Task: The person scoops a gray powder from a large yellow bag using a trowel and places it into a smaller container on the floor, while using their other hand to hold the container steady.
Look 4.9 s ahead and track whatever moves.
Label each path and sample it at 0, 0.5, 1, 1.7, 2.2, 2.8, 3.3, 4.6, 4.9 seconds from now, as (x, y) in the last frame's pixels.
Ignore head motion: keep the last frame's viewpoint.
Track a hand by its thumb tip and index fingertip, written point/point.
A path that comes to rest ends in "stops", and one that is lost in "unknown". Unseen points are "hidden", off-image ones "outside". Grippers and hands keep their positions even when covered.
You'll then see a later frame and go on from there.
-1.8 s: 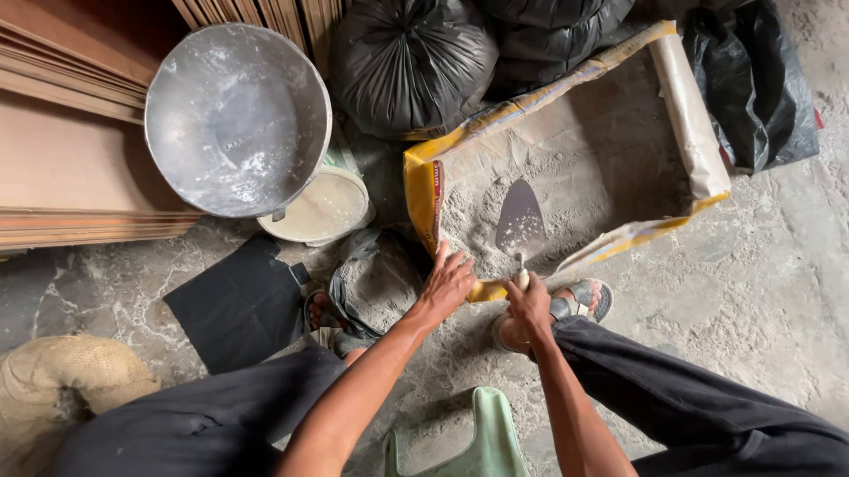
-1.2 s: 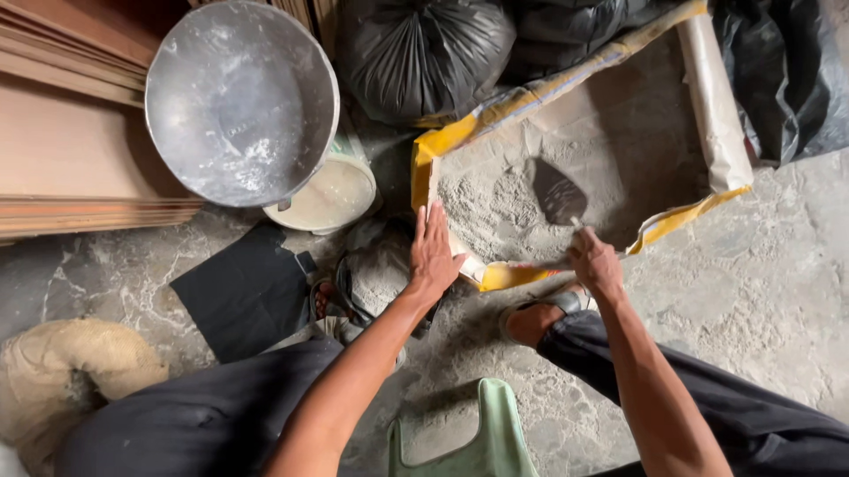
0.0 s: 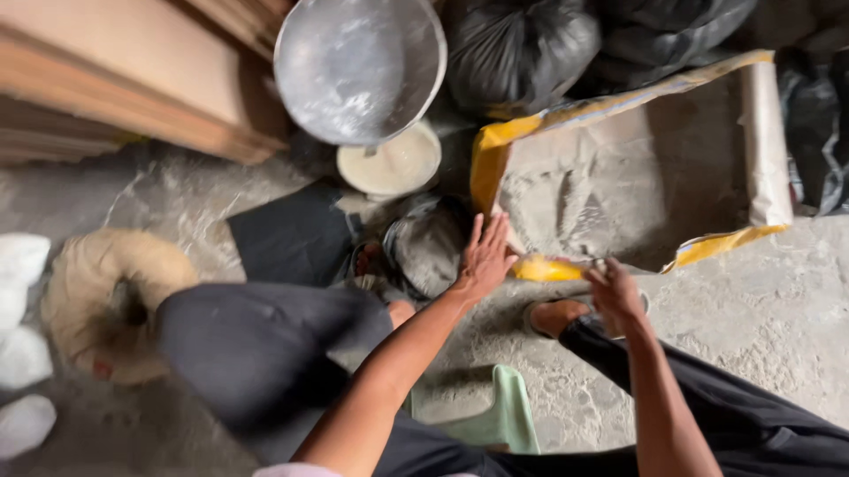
metal trowel: (585, 238) (555, 257) (455, 264) (550, 284) (592, 201) (547, 199) (552, 204) (469, 265) (461, 259)
left hand: (518, 258)/(507, 224) (422, 277)/(412, 251) (407, 275)/(397, 249) (470, 212)/(471, 183) (512, 222)/(506, 189) (509, 223)/(502, 190) (511, 224)/(504, 192) (409, 271)/(402, 245) (409, 268)/(402, 242)
right hand: (585, 273)/(591, 277) (569, 317)/(569, 314) (459, 310)/(461, 291) (549, 349)/(562, 354) (601, 251)/(611, 241) (565, 240)/(569, 235) (556, 248)/(563, 244) (491, 310)/(490, 292) (473, 317)/(470, 279)

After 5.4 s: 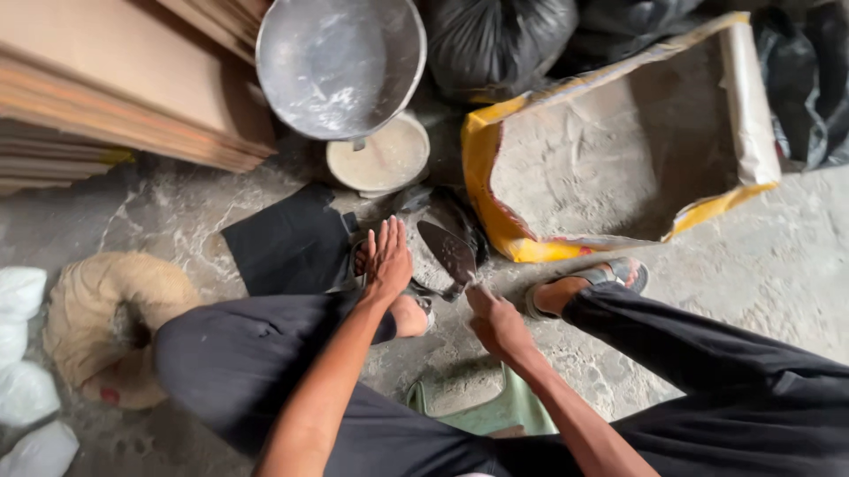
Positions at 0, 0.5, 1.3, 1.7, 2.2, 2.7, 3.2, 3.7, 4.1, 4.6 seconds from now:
metal trowel: (455, 258) (639, 213) (602, 202) (576, 214) (601, 193) (596, 235) (467, 258) (455, 268) (467, 269) (599, 214)
left hand: (407, 250)/(400, 222) (557, 218)/(561, 195) (540, 227)/(519, 188) (538, 227)/(516, 189) (551, 253)/(548, 231) (447, 275)/(448, 258) (403, 274)/(390, 246) (408, 271)/(394, 243) (404, 264)/(395, 235) (508, 200)/(510, 173)
right hand: (476, 323)/(473, 286) (669, 282)/(676, 271) (646, 208)/(645, 212) (614, 229)/(616, 228) (649, 217)/(649, 210) (650, 272)/(655, 265) (489, 297)/(497, 291) (474, 308)/(471, 281) (484, 335)/(482, 305) (608, 284)/(607, 272)

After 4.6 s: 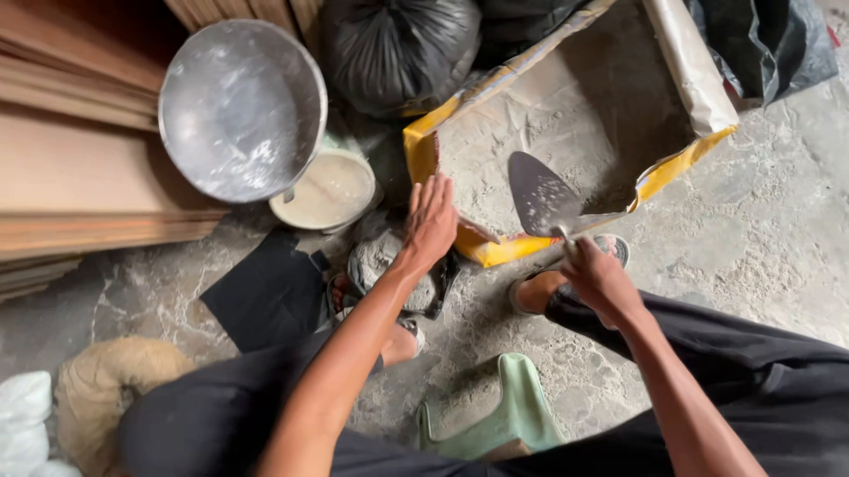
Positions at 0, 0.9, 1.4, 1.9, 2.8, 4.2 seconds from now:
metal trowel: (548, 205) (570, 121) (608, 128) (593, 132) (518, 162) (486, 153)
large yellow powder bag: (568, 130) (577, 136) (598, 131) (596, 135) (589, 138) (579, 142)
left hand: (453, 211)/(449, 183) (462, 110)/(461, 112) (492, 113)/(490, 125) (490, 104)/(474, 76) (459, 208)/(461, 194) (459, 200)/(445, 195)
right hand: (571, 277)/(569, 264) (580, 180)/(583, 152) (598, 197)/(611, 162) (597, 192)/(601, 155) (556, 209)/(542, 182) (519, 193)/(503, 175)

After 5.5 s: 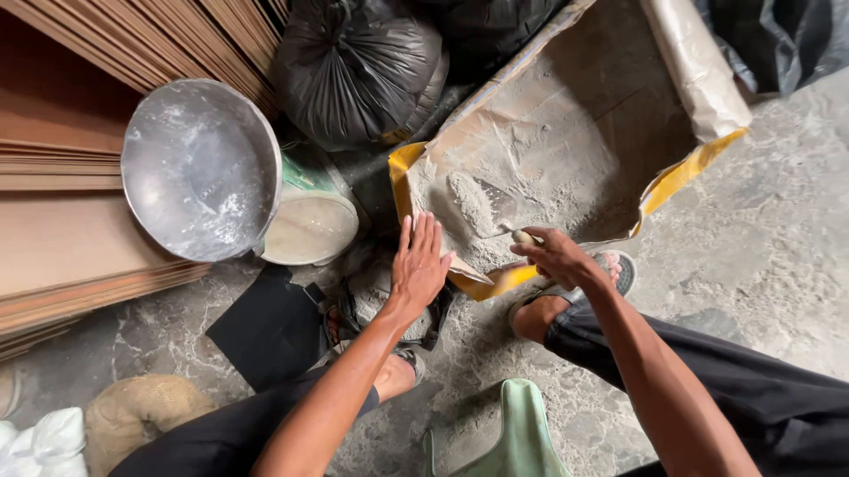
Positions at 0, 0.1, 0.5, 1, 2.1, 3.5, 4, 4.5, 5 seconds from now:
metal trowel: (488, 215) (501, 219) (529, 250) (438, 332) (389, 340) (537, 215) (469, 171) (493, 196) (519, 205)
large yellow powder bag: (568, 143) (568, 143) (568, 143) (568, 143) (568, 143) (568, 143) (562, 161) (569, 151) (586, 160)
left hand: (455, 255)/(438, 225) (461, 270)/(447, 238) (446, 331)/(437, 294) (386, 342)/(369, 322) (369, 347)/(354, 322) (462, 221)/(473, 209) (427, 233)/(417, 213) (413, 164)/(407, 147) (450, 188)/(449, 188)
right hand: (519, 250)/(517, 245) (525, 257)/(523, 255) (568, 296)/(567, 291) (483, 376)/(483, 373) (422, 391)/(409, 358) (561, 272)/(568, 252) (514, 204)/(496, 193) (527, 245)/(517, 226) (543, 261)/(538, 235)

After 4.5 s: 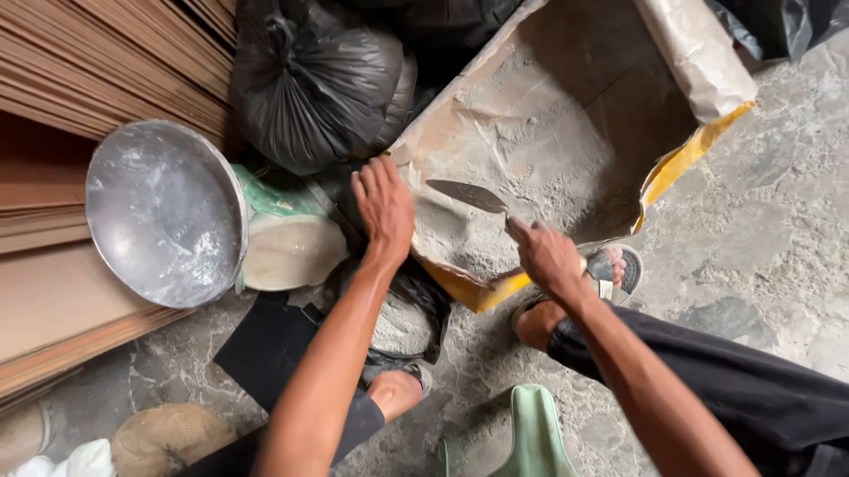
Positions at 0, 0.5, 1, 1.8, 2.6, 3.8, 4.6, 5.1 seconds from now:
metal trowel: (483, 200) (512, 206) (522, 186) (520, 207) (510, 219) (406, 367) (403, 332) (411, 331)
large yellow powder bag: (564, 139) (583, 150) (581, 151) (551, 150) stops
small open black plastic bag of powder: (401, 318) (401, 318) (401, 318) (401, 318) (401, 318) (401, 318) (385, 307) (374, 320)
left hand: (390, 178)/(382, 160) (429, 204)/(428, 204) (431, 205)/(425, 201) (466, 287)/(452, 256) (470, 289)/(454, 258) (368, 354)/(350, 334) (430, 372)/(421, 363) (428, 376)/(430, 364)
right hand: (525, 250)/(512, 230) (544, 264)/(536, 236) (558, 240)/(548, 216) (553, 251)/(555, 242) (537, 262)/(542, 258) (448, 410)/(454, 401) (445, 389)/(429, 353) (454, 392)/(441, 356)

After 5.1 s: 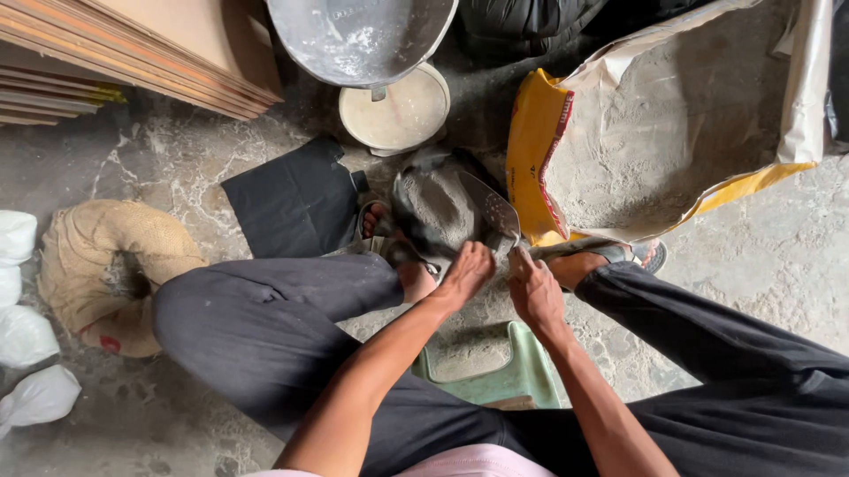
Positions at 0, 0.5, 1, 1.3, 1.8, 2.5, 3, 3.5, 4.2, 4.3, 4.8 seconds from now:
metal trowel: (499, 216) (497, 224) (483, 222) (482, 223) (500, 232) (732, 163) (801, 112) (798, 124) (760, 159) (762, 160) (770, 166)
large yellow powder bag: (669, 126) (669, 126) (669, 126) (669, 126) (669, 126) (669, 126) (660, 136) (678, 137) (698, 129) (686, 136) (688, 141)
small open black plastic bag of powder: (442, 203) (448, 203) (447, 203) (450, 201) (471, 226) stops
left hand: (479, 267)/(481, 260) (455, 258)/(445, 250) (431, 241)/(407, 230) (428, 230)/(413, 212) (438, 211)/(436, 183) (694, 62)/(708, 51) (793, 2)/outside outside outside outside outside
right hand: (514, 281)/(514, 248) (516, 281)/(510, 256) (502, 279)/(495, 251) (497, 275)/(495, 250) (512, 300)/(517, 273) (702, 219)/(710, 194) (772, 149)/(804, 125) (740, 176)/(775, 158) (716, 198)/(747, 179) (713, 202)/(745, 184) (726, 206)/(758, 181)

